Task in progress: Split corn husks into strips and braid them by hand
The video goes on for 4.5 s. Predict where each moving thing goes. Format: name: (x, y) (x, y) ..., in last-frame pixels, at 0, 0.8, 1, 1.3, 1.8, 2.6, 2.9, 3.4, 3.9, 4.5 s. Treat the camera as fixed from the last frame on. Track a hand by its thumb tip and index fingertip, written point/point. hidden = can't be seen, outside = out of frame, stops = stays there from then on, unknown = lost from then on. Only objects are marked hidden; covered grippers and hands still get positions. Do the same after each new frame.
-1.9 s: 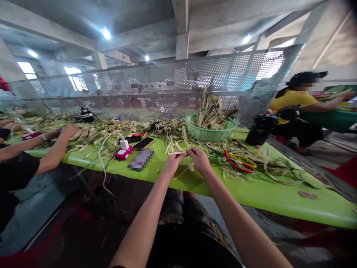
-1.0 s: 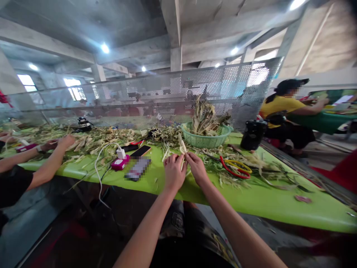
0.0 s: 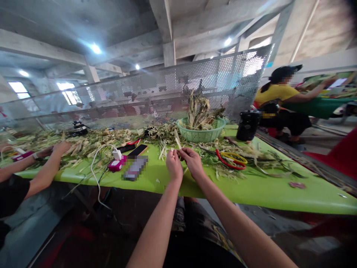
right hand: (179, 150)/(179, 153) (178, 152)/(179, 155) (179, 151)/(179, 154) (177, 154)/(178, 156) (176, 156)/(178, 158) (185, 149)/(186, 149) (183, 149)/(187, 151) (177, 156)/(179, 157) (176, 159)/(176, 159) (180, 152)/(181, 154)

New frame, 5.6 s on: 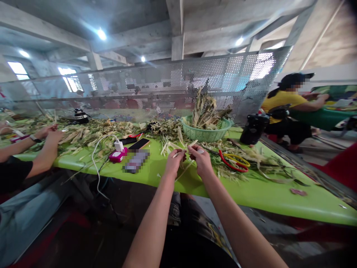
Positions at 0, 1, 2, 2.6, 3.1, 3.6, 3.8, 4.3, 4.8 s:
braided bunch of pale corn husk strips: (185, 150) (174, 149) (188, 135) (186, 155) (189, 164) (190, 171) (192, 175) (195, 178) (193, 179)
left hand: (186, 150)/(184, 152) (181, 150)/(182, 153) (191, 137)/(190, 141) (188, 152)/(188, 157) unknown
right hand: (188, 147)/(190, 149) (175, 147)/(173, 141) (191, 132)/(190, 134) (195, 172)/(193, 167) (187, 177)/(183, 170) (196, 177)/(194, 177) (198, 177)/(198, 178) (200, 179)/(201, 179) (200, 186)/(195, 181)

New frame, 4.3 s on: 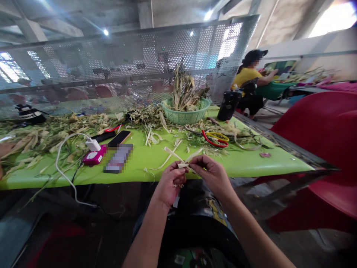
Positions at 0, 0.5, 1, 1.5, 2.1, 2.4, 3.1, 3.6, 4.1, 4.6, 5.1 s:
left hand: (185, 168)/(183, 166) (183, 163)/(182, 165) (185, 163)/(182, 165) (189, 166)/(186, 166) (191, 165)/(186, 166) (187, 163)/(185, 167) (193, 172)/(193, 174) (194, 172)/(193, 174) (190, 170)/(187, 171) (189, 171)/(184, 167) (189, 173)/(184, 164)
right hand: (190, 164)/(190, 164) (191, 171)/(186, 167) (189, 173)/(183, 170) (192, 164)/(193, 167) (193, 165)/(191, 166) (193, 168)/(192, 168) (190, 166)/(193, 167) (194, 165)/(195, 166) (192, 167)/(190, 166) (189, 166)/(188, 166) (189, 166)/(189, 168)

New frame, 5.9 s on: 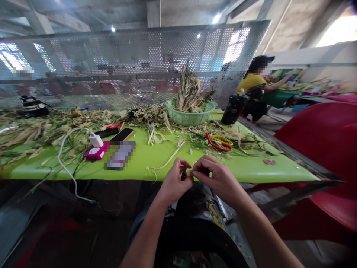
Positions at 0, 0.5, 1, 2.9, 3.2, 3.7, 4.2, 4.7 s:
braided bunch of pale corn husk strips: (189, 172) (189, 173) (189, 175) (188, 168) (196, 167) (193, 171) (190, 169) (186, 164)
left hand: (195, 176)/(189, 168) (197, 178)/(189, 169) (200, 180)/(191, 170) (198, 184)/(194, 170) (200, 185)/(201, 173) (204, 177)/(197, 172) (192, 165)/(192, 169) (186, 160)/(186, 164)
right hand: (194, 171)/(194, 174) (194, 172)/(195, 176) (194, 173)/(193, 176) (192, 176)/(191, 178) (190, 166)/(191, 169) (199, 162)/(196, 159) (199, 165)/(197, 166) (204, 163)/(203, 159)

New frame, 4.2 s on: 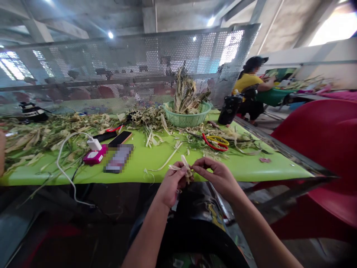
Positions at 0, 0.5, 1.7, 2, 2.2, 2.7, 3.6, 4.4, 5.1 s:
left hand: (188, 166)/(188, 169) (182, 161)/(182, 165) (182, 163)/(184, 166) (186, 167)/(186, 170) (186, 167)/(186, 172) (193, 172)/(192, 174) (185, 167)/(186, 166) (183, 166)/(185, 166) (180, 164)/(178, 165)
right hand: (195, 165)/(193, 167) (200, 163)/(199, 160) (191, 166)/(188, 166) (191, 164)/(192, 167) (191, 163)/(193, 164) (187, 163)/(187, 166) (189, 161)/(190, 168) (187, 167)/(190, 172) (184, 176)/(187, 175)

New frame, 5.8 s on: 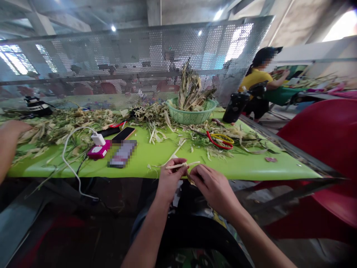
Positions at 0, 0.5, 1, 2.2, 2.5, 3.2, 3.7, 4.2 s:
braided bunch of pale corn husk strips: (186, 167) (188, 172) (187, 169) (192, 174) (189, 167) (188, 171) (192, 176) (191, 169)
left hand: (188, 166)/(185, 161) (190, 168)/(183, 165) (189, 165)/(189, 168) (194, 170)/(194, 173) (190, 166)/(190, 166) (188, 166)/(187, 169) (197, 177)/(195, 175) (193, 171)/(192, 169)
right hand: (191, 175)/(194, 180) (196, 169)/(195, 167) (196, 169)/(194, 169) (197, 160)/(194, 158) (194, 166)/(194, 168) (193, 171)/(195, 173) (197, 165)/(199, 169) (199, 166)/(199, 171)

